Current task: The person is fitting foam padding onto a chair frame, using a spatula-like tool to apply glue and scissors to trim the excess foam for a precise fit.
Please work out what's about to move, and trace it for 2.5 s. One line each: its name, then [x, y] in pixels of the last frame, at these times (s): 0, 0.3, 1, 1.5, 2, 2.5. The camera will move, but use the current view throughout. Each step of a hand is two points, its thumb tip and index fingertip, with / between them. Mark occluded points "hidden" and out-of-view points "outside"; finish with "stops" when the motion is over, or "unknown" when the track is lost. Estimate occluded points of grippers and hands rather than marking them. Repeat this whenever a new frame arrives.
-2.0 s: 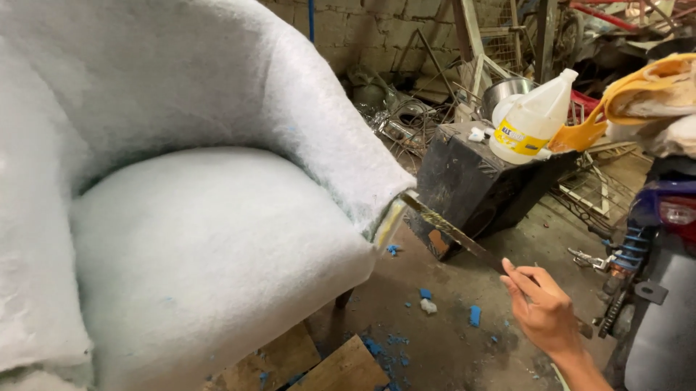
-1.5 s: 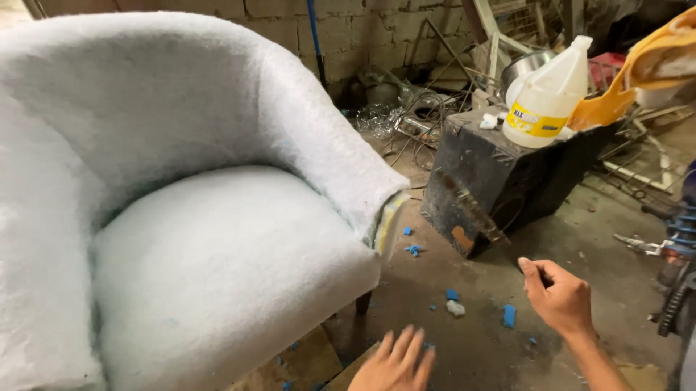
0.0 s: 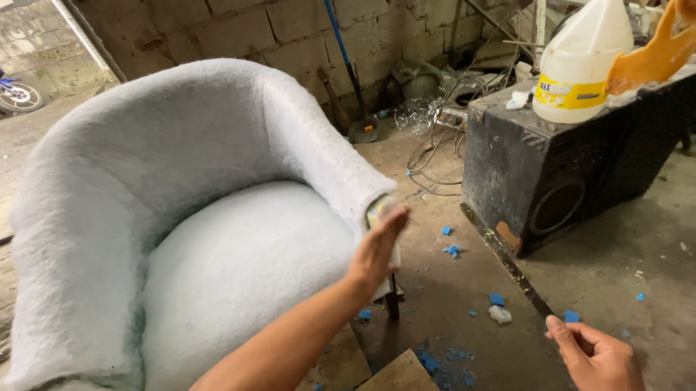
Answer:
long glue-covered metal spatula: [537, 301] [513, 266] [494, 240] [481, 223] [517, 222] [493, 254]
left hand: [394, 274]/[408, 219] [398, 289]/[411, 244] [381, 270]/[394, 229] [379, 289]/[394, 243] [373, 278]/[386, 235] [388, 273]/[395, 228]
right hand: [553, 320]/[548, 346] [517, 277]/[530, 281] unknown

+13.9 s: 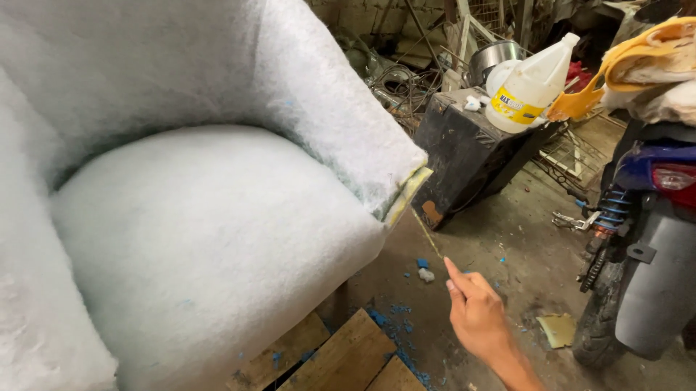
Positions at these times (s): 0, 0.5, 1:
long glue-covered metal spatula: [442, 256] [439, 255] [493, 286]
right hand: [453, 285]/[447, 260] [450, 287]/[445, 260] [505, 325]/[508, 300]

